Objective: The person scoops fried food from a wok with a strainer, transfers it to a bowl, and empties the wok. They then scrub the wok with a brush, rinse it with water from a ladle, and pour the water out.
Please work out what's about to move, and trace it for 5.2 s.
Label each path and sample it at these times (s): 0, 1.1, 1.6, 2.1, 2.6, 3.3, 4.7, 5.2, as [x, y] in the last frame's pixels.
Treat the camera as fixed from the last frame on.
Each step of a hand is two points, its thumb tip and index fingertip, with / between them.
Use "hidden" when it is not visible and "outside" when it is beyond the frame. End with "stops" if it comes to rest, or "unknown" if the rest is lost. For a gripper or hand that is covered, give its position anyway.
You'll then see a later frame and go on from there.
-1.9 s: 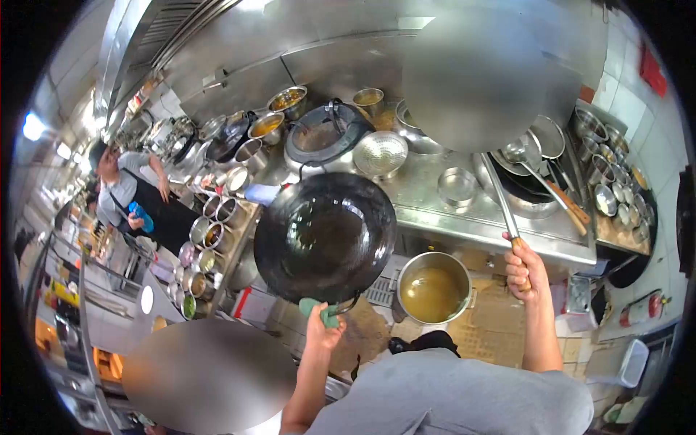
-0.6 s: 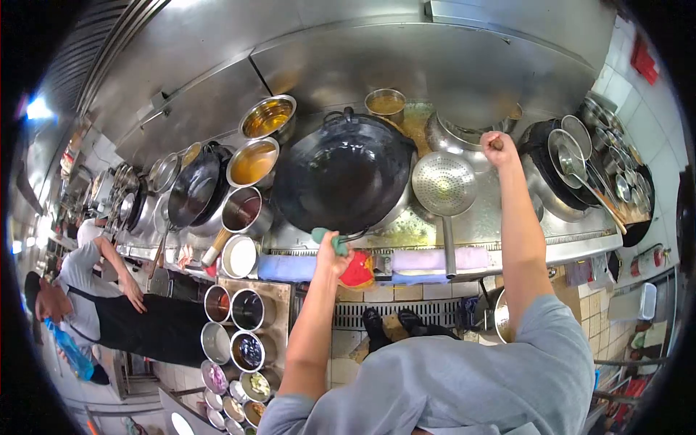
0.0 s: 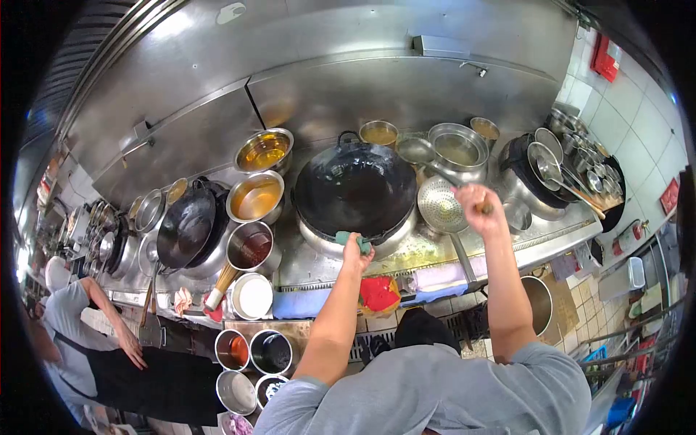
long steel ladle with wooden grip: [426, 161] [404, 161] [477, 159] [516, 177] [509, 199] [487, 142] [438, 130] [449, 134]
green cloth: [352, 240] [377, 287] [372, 290] stops
perforated steel strainer: [443, 206] [443, 206] [443, 206] [452, 194] [472, 203] [455, 206] [459, 210] [459, 210]
left hand: [360, 229]/[361, 233] [390, 295]/[368, 274] [465, 273]/[468, 279] [486, 224]/[486, 227] [483, 247]/[481, 248] [475, 255]/[477, 258] [385, 389]/[382, 388] [383, 383]/[380, 380]
right hand: [475, 184]/[460, 182] [439, 210]/[439, 209] [487, 161]/[488, 163] [543, 207]/[541, 208] [524, 261]/[520, 253] [494, 176]/[494, 174] [451, 133]/[454, 135] [480, 166]/[474, 163]

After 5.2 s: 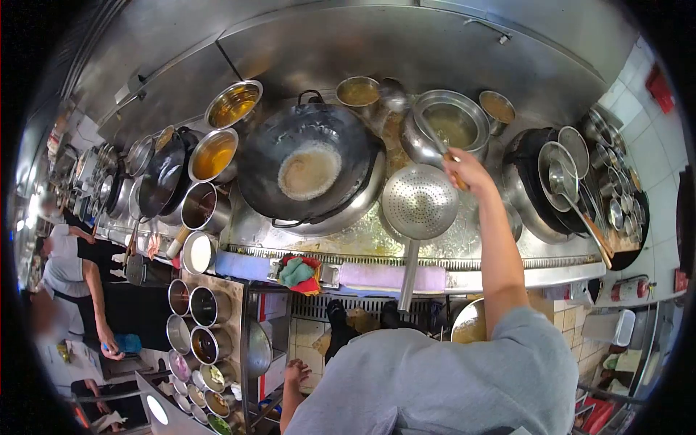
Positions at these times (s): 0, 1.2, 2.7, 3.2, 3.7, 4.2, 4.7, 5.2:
long steel ladle with wooden grip: [411, 109] [459, 118] [462, 132] [413, 101] [438, 119] [450, 136] [452, 109] [431, 138]
perforated steel strainer: [420, 203] [420, 203] [420, 204] [414, 213] [431, 214] [445, 224] [427, 216] [415, 225]
left hand: [299, 360]/[299, 355] [311, 373]/[314, 370] [409, 284]/[413, 288] [418, 286]/[422, 292] [427, 287]/[432, 294] [435, 292]/[436, 299] [413, 292]/[416, 299] [394, 300]/[398, 306]
right hand: [446, 161]/[442, 154] [470, 140]/[469, 145] [480, 127]/[486, 132] [435, 121]/[433, 124] [460, 178]/[457, 170] [461, 146]/[466, 145] [460, 118]/[464, 121] [428, 154]/[427, 157]

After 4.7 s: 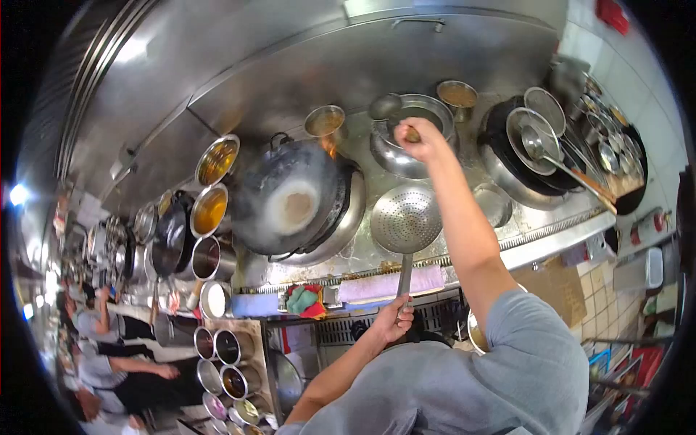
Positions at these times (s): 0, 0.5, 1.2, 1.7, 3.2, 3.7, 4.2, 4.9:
long steel ladle with wooden grip: [391, 114] [376, 147] [422, 121] [405, 131] [422, 136] [465, 155] [471, 209] [415, 139]
perforated steel strainer: [406, 220] [393, 231] [402, 229] [423, 218] [394, 189] [394, 189] [388, 187] [399, 203]
left hand: [405, 294]/[410, 300] [386, 305]/[392, 310] [398, 299]/[406, 305] [424, 284]/[427, 289] [398, 288]/[403, 294] [403, 271]/[399, 274] [386, 249]/[390, 255] [395, 270]/[403, 276]
right hand: [401, 119]/[406, 121] [383, 162]/[382, 166] [438, 149]/[437, 151] [432, 134]/[435, 137] [443, 135]/[442, 137] [490, 183]/[488, 186] [493, 277]/[499, 255] [429, 135]/[433, 136]

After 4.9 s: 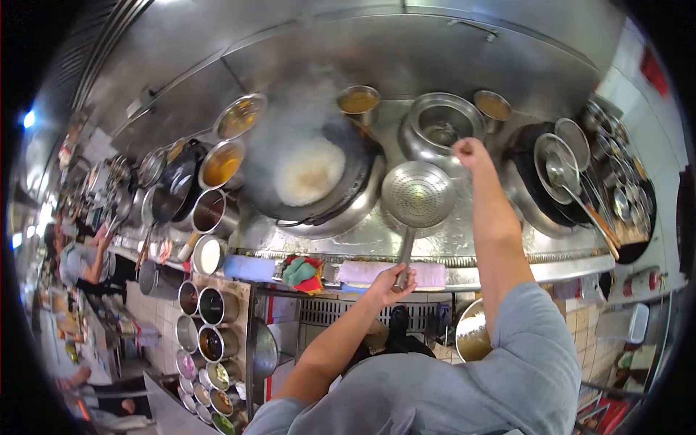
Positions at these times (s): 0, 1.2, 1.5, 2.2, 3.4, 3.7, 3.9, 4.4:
long steel ladle with wooden grip: [447, 137] [466, 215] [427, 195] [422, 211] hidden hidden [422, 215] [422, 215]
green cloth: [298, 271] [298, 271] [298, 271] [298, 271] [401, 372] [436, 399] [426, 367] [391, 352]
perforated steel strainer: [418, 196] [420, 181] [412, 168] [416, 176] stops
left hand: [404, 260]/[411, 267] [410, 265]/[403, 259] [410, 258]/[406, 256] [366, 298]/[363, 292] unknown
right hand: [462, 136]/[465, 138] [468, 309]/[480, 287] [460, 305]/[467, 283] [430, 304]/[439, 285] unknown

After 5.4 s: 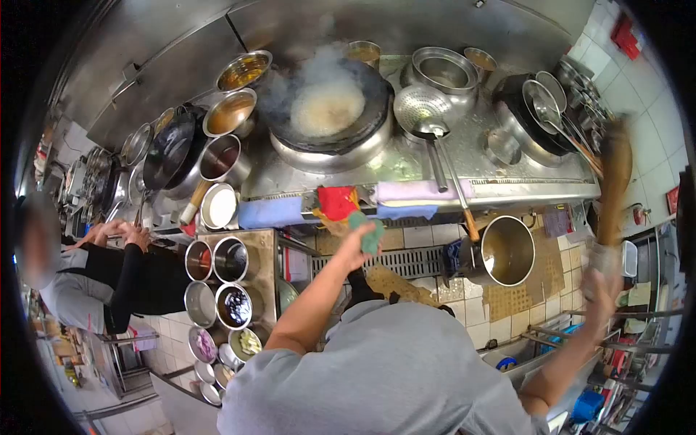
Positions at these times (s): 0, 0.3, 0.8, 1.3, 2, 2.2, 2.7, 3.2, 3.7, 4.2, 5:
black two-handled wok: [328, 104] [328, 104] [323, 105] [323, 104] [321, 107] [321, 97] [334, 94] [313, 110] [326, 100] stops
long steel ladle with wooden grip: [442, 146] [442, 146] [442, 146] [442, 146] [442, 146] [442, 146] [442, 146] [442, 146] [439, 147] outside [463, 62]
green cloth: [367, 232] [313, 157] [317, 149] [316, 150] [297, 158] [280, 134] [259, 93] [275, 165] [316, 148] [345, 166] [348, 192]
bamboo wok brush: [611, 207] [400, 119] [316, 94] [324, 98] [379, 120] [368, 128] [323, 144] [413, 112] [408, 164] stops
left hand: [371, 222]/[376, 225] [299, 138]/[320, 148] [322, 140]/[323, 143] [319, 139]/[321, 143] [306, 149]/[304, 152] [292, 128]/[288, 131] [264, 99]/[255, 82] [284, 154]/[284, 158] [322, 137]/[323, 141] [342, 149]/[352, 156] [350, 197]/[335, 180]
right hand: [600, 273]/[610, 253] [421, 154]/[422, 123] [311, 97]/[317, 94] [328, 91]/[330, 90] [395, 131]/[398, 116] [390, 139]/[393, 123] [339, 149]/[345, 132] [424, 138]/[432, 117] [464, 206]/[470, 195] [471, 19]/[471, 26] [490, 91]/[489, 89]

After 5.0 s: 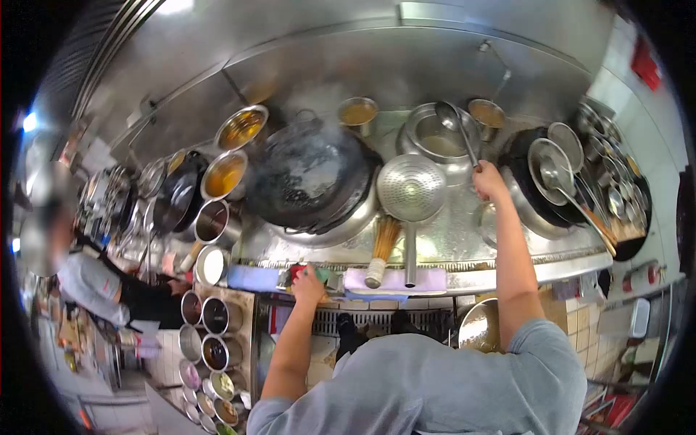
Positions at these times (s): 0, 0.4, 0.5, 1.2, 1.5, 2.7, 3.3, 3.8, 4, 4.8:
long steel ladle with wooden grip: [459, 125] [447, 147] [443, 143] [368, 162] [346, 203] [443, 149] [424, 135] [357, 186] [333, 197] [426, 201]
green cloth: [316, 275] [310, 280] [310, 280] [310, 280] [310, 280] [310, 280] [310, 280] [314, 275] [316, 271] [276, 293]
left hand: [317, 281]/[305, 264] [311, 242]/[300, 227] [309, 235]/[300, 230] [342, 301]/[339, 292] [368, 317]/[358, 302] [308, 377]/[309, 379] [287, 235]/[287, 230] [307, 284]/[302, 264] [306, 280]/[304, 262] [264, 282]/[279, 287]
right hand: [476, 172]/[475, 169] [457, 143]/[460, 146] [456, 142]/[460, 145] [406, 195]/[386, 194] [373, 244]/[367, 237] [456, 141]/[461, 146] [439, 140]/[438, 143] [366, 239]/[355, 236] [325, 259]/[323, 247] [425, 295]/[426, 269]

